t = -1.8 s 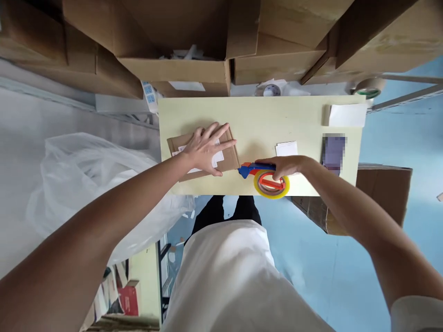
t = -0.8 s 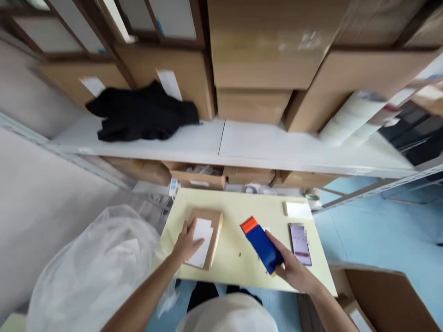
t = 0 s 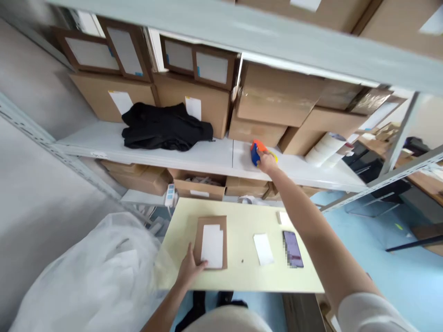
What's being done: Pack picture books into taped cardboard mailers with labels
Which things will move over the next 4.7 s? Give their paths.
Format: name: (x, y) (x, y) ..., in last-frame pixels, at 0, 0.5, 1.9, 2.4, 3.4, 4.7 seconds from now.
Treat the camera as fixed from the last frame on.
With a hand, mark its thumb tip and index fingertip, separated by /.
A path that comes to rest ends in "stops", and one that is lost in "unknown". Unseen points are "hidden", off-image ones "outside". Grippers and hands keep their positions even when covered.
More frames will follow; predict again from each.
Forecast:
small cardboard mailer: (211, 243) (213, 239) (221, 240) (223, 242) (219, 242) (219, 242)
white adhesive label: hidden hidden hidden hidden (269, 239) (257, 235)
left hand: (204, 258)/(192, 238) (201, 240)/(195, 224) (207, 238)/(204, 234) (206, 239)/(207, 226) (263, 254)/(263, 249) (269, 238)/(270, 244)
right hand: (258, 159)/(257, 148) (221, 280)/(226, 271) (235, 243)/(240, 238) (242, 243)/(244, 235) (270, 257)/(268, 261) (267, 248)/(263, 249)

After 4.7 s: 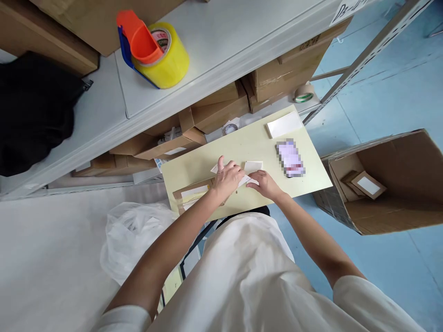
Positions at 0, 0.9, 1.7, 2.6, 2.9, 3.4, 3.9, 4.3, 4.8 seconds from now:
white adhesive label: (232, 175) (226, 166) (177, 204) (141, 246) (138, 248) (150, 247) (187, 207) (223, 183) (211, 194)
white label backing sheet: hidden hidden hidden hidden hidden hidden (158, 210) (148, 145) (146, 143)
small stack of white labels: (253, 168) (262, 174) (269, 169) stops
left hand: (243, 176)/(246, 181) (225, 156)/(226, 160) (163, 232)/(170, 223) (131, 278)/(149, 269) (138, 282)/(153, 276) (144, 272)/(154, 270) (141, 207)/(145, 211) (139, 152)/(143, 154) (140, 146)/(143, 143)
right hand: (246, 184)/(246, 183) (252, 193)/(251, 178) (167, 242)/(157, 235) (144, 277)/(145, 271) (142, 283)/(146, 277) (151, 270)/(157, 265) (190, 211)/(199, 210) (225, 194)/(233, 192) (212, 203)/(217, 202)

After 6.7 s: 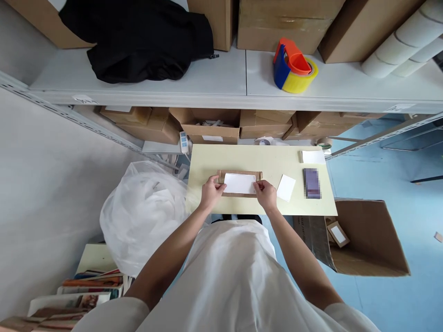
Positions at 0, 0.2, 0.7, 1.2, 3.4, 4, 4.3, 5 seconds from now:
small cardboard mailer: (239, 184) (239, 184) (240, 184) (241, 182) (356, 244) (344, 212) stops
white adhesive label: (239, 184) (239, 183) (239, 182) (239, 181) (423, 262) hidden hidden hidden
left hand: (225, 185)/(220, 177) (225, 184)/(221, 177) (223, 184)/(215, 175) (238, 187)/(240, 173) (413, 251)/(400, 223) (261, 213)/(257, 204) (212, 227)/(209, 218) outside/(128, 327)
right hand: (255, 183)/(255, 187) (255, 182)/(254, 185) (255, 184)/(257, 181) (236, 191)/(242, 175) (416, 288)/(420, 288) (300, 218)/(295, 211) (233, 221)/(228, 212) (161, 256)/(156, 257)

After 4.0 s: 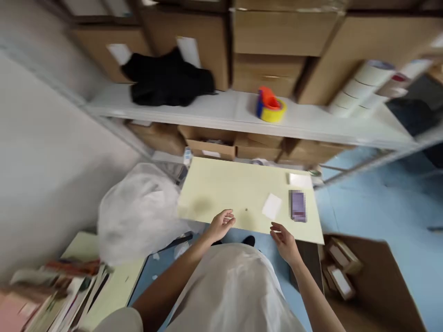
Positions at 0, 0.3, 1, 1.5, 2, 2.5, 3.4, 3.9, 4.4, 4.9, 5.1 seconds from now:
pink picture book with tree cover: hidden outside outside outside outside outside (62, 323) (198, 234) (239, 199) (231, 192) (227, 195)
left hand: (234, 221)/(234, 213) (188, 229)/(188, 221) (89, 316)/(84, 312) outside outside outside outside/(65, 325) (186, 252)/(188, 252) (225, 212)/(224, 211) (216, 203)/(217, 203) (214, 203)/(216, 202)
right hand: (271, 232)/(270, 226) (207, 225)/(206, 217) (135, 245)/(131, 247) (39, 320)/outside (14, 331)/outside (9, 328)/outside (68, 293)/(88, 277) (211, 217)/(213, 219) (252, 183)/(250, 185) (248, 180)/(244, 176) (240, 185)/(237, 179)

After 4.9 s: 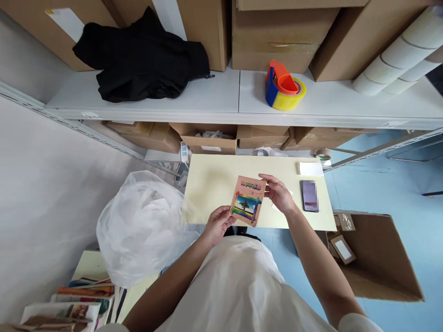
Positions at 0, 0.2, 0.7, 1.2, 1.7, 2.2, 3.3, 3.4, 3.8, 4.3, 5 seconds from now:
pink picture book with tree cover: (248, 200) (242, 204) (248, 205) (256, 202) (260, 203) (258, 204) (261, 211) (259, 211) (247, 206) (211, 186) (199, 167)
left hand: (231, 214)/(231, 211) (229, 213)/(230, 209) (233, 216)/(233, 212) (237, 216)/(238, 210) (240, 216)/(242, 210) (232, 207)/(236, 203) (241, 218)/(238, 206) (243, 219)/(239, 209) (234, 214)/(232, 209) (205, 195)/(205, 192) (192, 177)/(195, 171)
right hand: (266, 185)/(259, 179) (258, 193)/(253, 184) (258, 187)/(254, 185) (272, 188)/(268, 185) (282, 188)/(275, 180) (270, 189)/(266, 190) (274, 213)/(269, 199) (272, 214)/(267, 199) (259, 208)/(255, 196) (222, 189)/(221, 183) (208, 171)/(206, 168)

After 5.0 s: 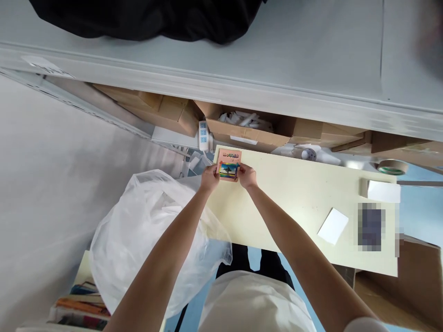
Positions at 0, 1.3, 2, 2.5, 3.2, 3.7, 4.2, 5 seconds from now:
orange and blue tape dispenser with yellow tape: outside outside outside (314, 233) (320, 220) stops
left hand: (216, 176)/(221, 167) outside outside (310, 245)/(305, 233) (317, 235)/(308, 216) (302, 248)/(297, 232) (223, 283)/(218, 263) (158, 244)/(157, 225)
right hand: (239, 171)/(234, 165) outside outside (320, 249)/(325, 233) (325, 237)/(332, 222) (339, 245)/(352, 230) (284, 248)/(272, 234) (177, 217)/(174, 215)

